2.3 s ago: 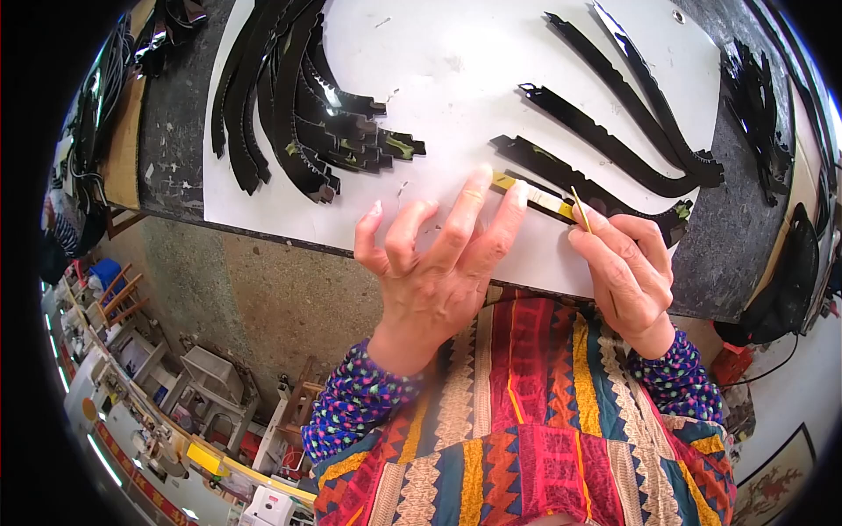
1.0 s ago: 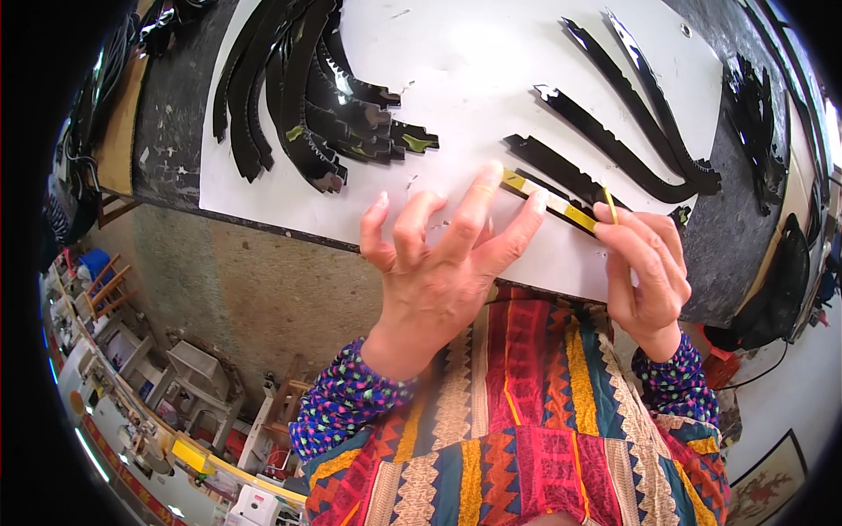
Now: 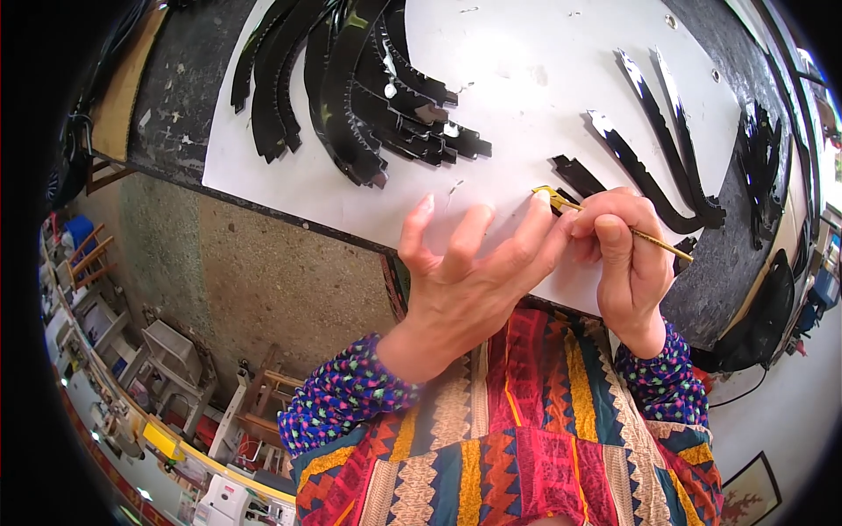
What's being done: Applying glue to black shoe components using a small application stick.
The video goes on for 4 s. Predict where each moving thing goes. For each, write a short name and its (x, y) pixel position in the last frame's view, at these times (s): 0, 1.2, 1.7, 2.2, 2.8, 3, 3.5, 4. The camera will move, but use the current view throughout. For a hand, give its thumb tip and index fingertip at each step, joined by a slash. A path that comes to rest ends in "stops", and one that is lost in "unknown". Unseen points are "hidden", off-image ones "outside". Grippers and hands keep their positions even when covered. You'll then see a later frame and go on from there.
yellow and cream template strip: (563, 205) (570, 211) (549, 207) (698, 226) (695, 228) (700, 232) (679, 179) (707, 164)
thin brass-colored stick: (631, 230) (615, 213) (595, 210) (699, 259) (695, 263) (698, 267) (683, 216) (708, 207)
curved glossy black strip: (566, 200) (566, 200) (566, 200) (599, 231) (613, 189) (617, 190) (615, 193) (655, 190)
curved glossy black strip: (588, 183) (588, 183) (588, 183) (599, 216) (607, 178) (611, 179) (608, 184) (645, 179)
curved glossy black strip: (638, 171) (638, 171) (638, 171) (638, 171) (639, 190) (643, 191) (641, 196) (674, 194)
curved glossy black strip: (662, 128) (662, 128) (662, 128) (662, 128) (662, 128) (662, 128) (662, 128) (660, 175)
curved glossy black strip: (683, 128) (683, 128) (683, 128) (683, 128) (683, 128) (683, 128) (683, 128) (672, 176)
left hand: (512, 249)/(551, 227) (499, 235)/(552, 217) (490, 200)/(500, 175) (577, 220)/(594, 197) (579, 185)/(608, 166) (590, 180)/(617, 157) (587, 191)/(603, 172) (622, 174)/(649, 162)
right hand: (593, 217)/(582, 212) (596, 235)/(610, 221) (587, 224)/(592, 218) (699, 245)/(701, 246) (693, 248)/(696, 249) (697, 252)/(700, 254) (682, 198)/(689, 192) (706, 190)/(709, 182)

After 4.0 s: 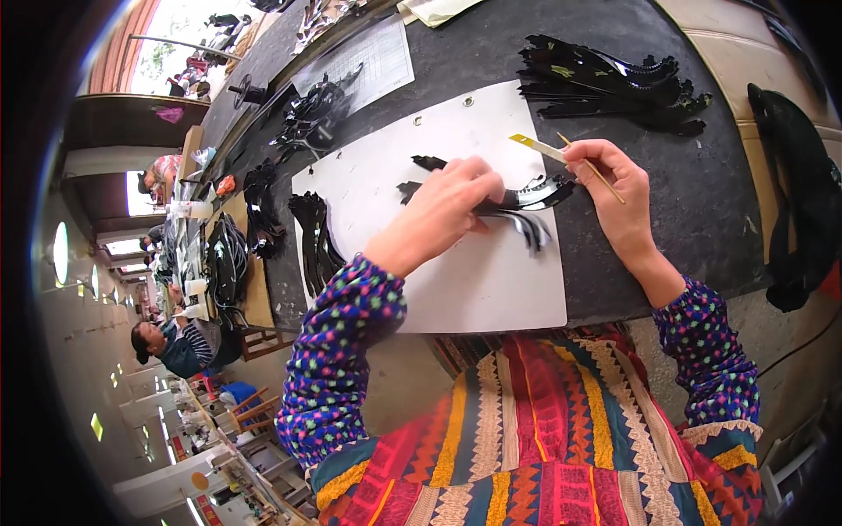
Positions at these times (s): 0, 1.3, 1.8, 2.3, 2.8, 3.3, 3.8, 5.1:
yellow and cream template strip: (541, 147) (651, 99) (561, 145) (567, 139) (565, 139) (574, 148) stops
thin brass-colored stick: (592, 168) (679, 117) (609, 155) (613, 149) (613, 149) (512, 251) (493, 222) (501, 230)
curved glossy black strip: hidden hidden hidden hidden (368, 269) (451, 255) (428, 291) (479, 294)
curved glossy black strip: hidden hidden hidden hidden (361, 267) (439, 257) (408, 273) (451, 273)
curved glossy black strip: hidden hidden hidden hidden (373, 254) (453, 247) (433, 257) (392, 256)
curved glossy black strip: hidden hidden hidden hidden (391, 233) (477, 232) (470, 203) (475, 207)
left hand: (481, 227)/(486, 204) (493, 128)/(487, 108) (332, 225)/(309, 220) (336, 232)/(330, 231) (369, 213)/(360, 192) (456, 251)/(416, 213) (442, 286)/(375, 243) (502, 292)/(480, 255)
right hand: (573, 160)/(564, 153) (682, 133)/(678, 121) (595, 154)/(589, 150) (598, 144)/(591, 140) (596, 146)/(590, 140) (492, 253)/(483, 235) (482, 225)/(470, 213) (488, 242)/(480, 224)

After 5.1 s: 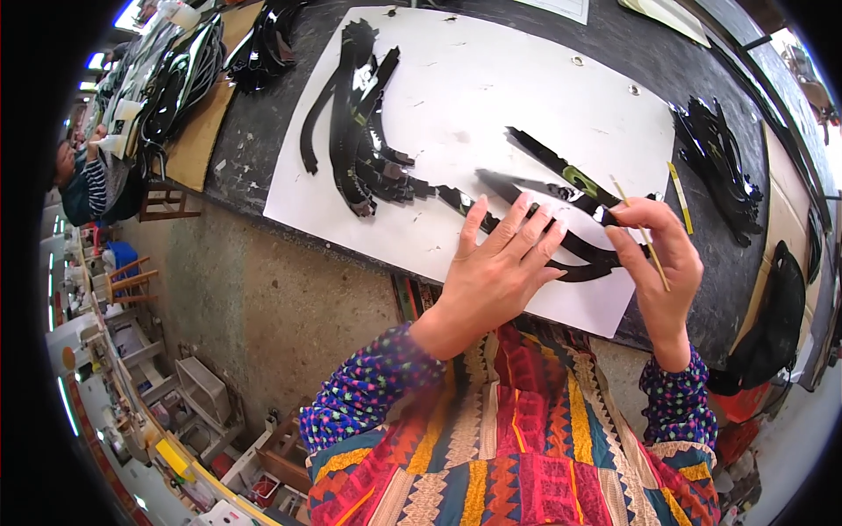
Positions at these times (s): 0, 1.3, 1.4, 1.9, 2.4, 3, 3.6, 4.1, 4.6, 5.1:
yellow and cream template strip: (680, 197) (680, 197) (680, 197) (680, 197) (680, 197) (680, 197) (675, 217) (678, 230) (684, 197) (561, 167)
thin brass-colored stick: (641, 233) (622, 226) (622, 223) (581, 219) (558, 185) (659, 191) (698, 220) (703, 230) (725, 167) (600, 160)
curved glossy black strip: (559, 272) (540, 256) stops
curved glossy black strip: (568, 242) (556, 257) stops
curved glossy black strip: (559, 193) (583, 227) stops
curved glossy black strip: hidden (374, 115) (374, 110) (391, 105) (475, 139) (601, 182) (585, 208) stops
left hand: (549, 273)/(559, 228) (382, 119)/(351, 112) (374, 108)/(351, 110) (408, 121)/(412, 103) (424, 102)/(414, 90) (565, 212)/(575, 163) (547, 224)/(561, 173) (538, 215)/(542, 165) stops
right hand: (611, 231)/(623, 213) (604, 228)/(612, 211) (606, 229)/(613, 213) (543, 233)/(555, 202) (522, 160)/(524, 146) (643, 199)/(646, 187) (681, 234)/(692, 220) (686, 240)/(695, 229) (704, 203)/(713, 192) (584, 175)/(589, 163)

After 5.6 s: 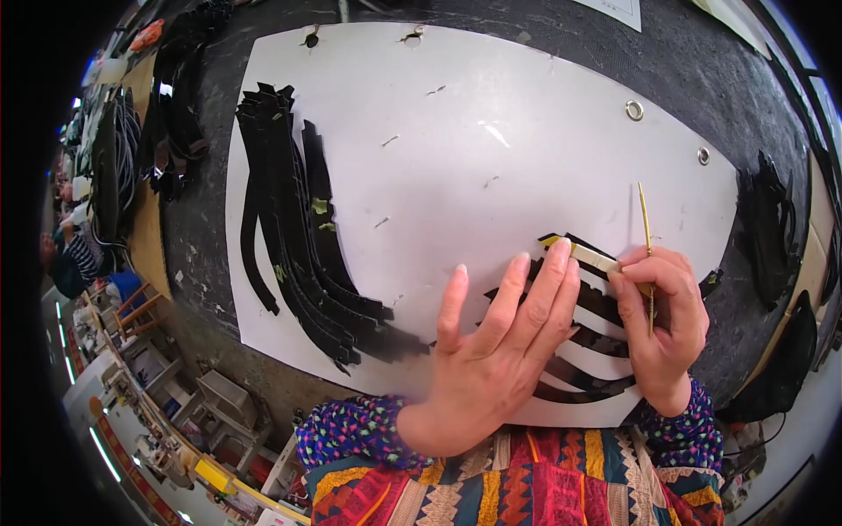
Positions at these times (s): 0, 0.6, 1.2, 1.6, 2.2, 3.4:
yellow and cream template strip: (592, 259) (592, 265) (593, 264) (592, 265) (595, 266) (577, 246)
thin brass-colored stick: (649, 256) (648, 262) (648, 262) (646, 265) (645, 265) (623, 249)
right hand: (616, 277)/(631, 265) (616, 281)/(629, 271) (613, 281)/(630, 270) (610, 285)/(628, 273) (610, 283)/(627, 274) (609, 283)/(612, 271)

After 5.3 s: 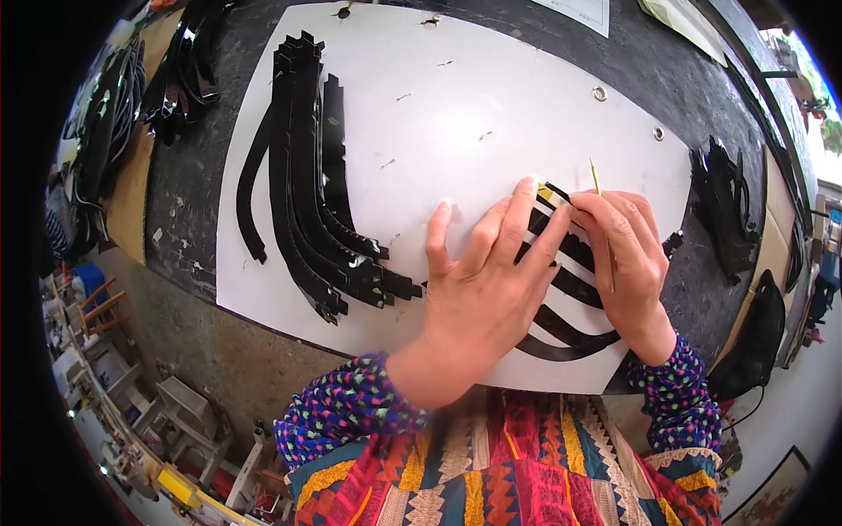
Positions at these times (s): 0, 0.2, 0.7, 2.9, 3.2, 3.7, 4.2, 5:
yellow and cream template strip: (558, 201) (560, 199) (574, 208) (541, 231) (542, 231) (546, 233) (547, 233) (539, 238)
thin brass-colored stick: (604, 224) (594, 202) (621, 206) hidden (593, 248) (601, 248) (602, 251) (597, 274)
left hand: (538, 266)/(562, 209) (528, 279)/(548, 216) (504, 287)/(519, 233) (498, 295)/(517, 248) (498, 295)/(517, 247) (495, 288)/(523, 231) (491, 288)/(529, 230) (488, 290)/(525, 238)
right hand: (586, 216)/(585, 194) (581, 229)/(580, 201) (592, 229)/(594, 209) unknown

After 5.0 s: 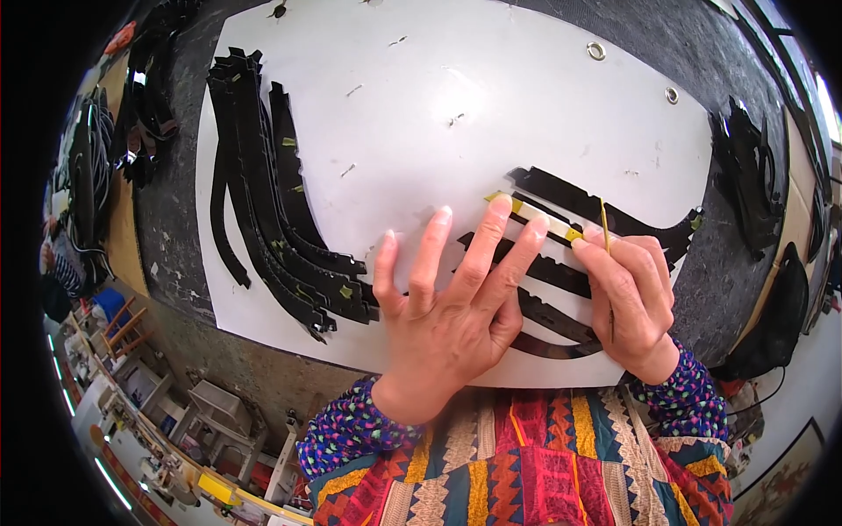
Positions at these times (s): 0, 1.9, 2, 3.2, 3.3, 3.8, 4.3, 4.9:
thin brass-colored stick: (608, 256) (602, 212) (602, 211) (605, 206) (619, 207) (627, 217) (627, 218) (597, 225)
right hand: (589, 253)/(586, 234) (559, 203)/(543, 199) (559, 203)/(543, 199) (570, 196)/(548, 194) (596, 199)/(567, 192) (606, 211)/(578, 194) (605, 211)/(576, 194) (549, 216)/(539, 204)

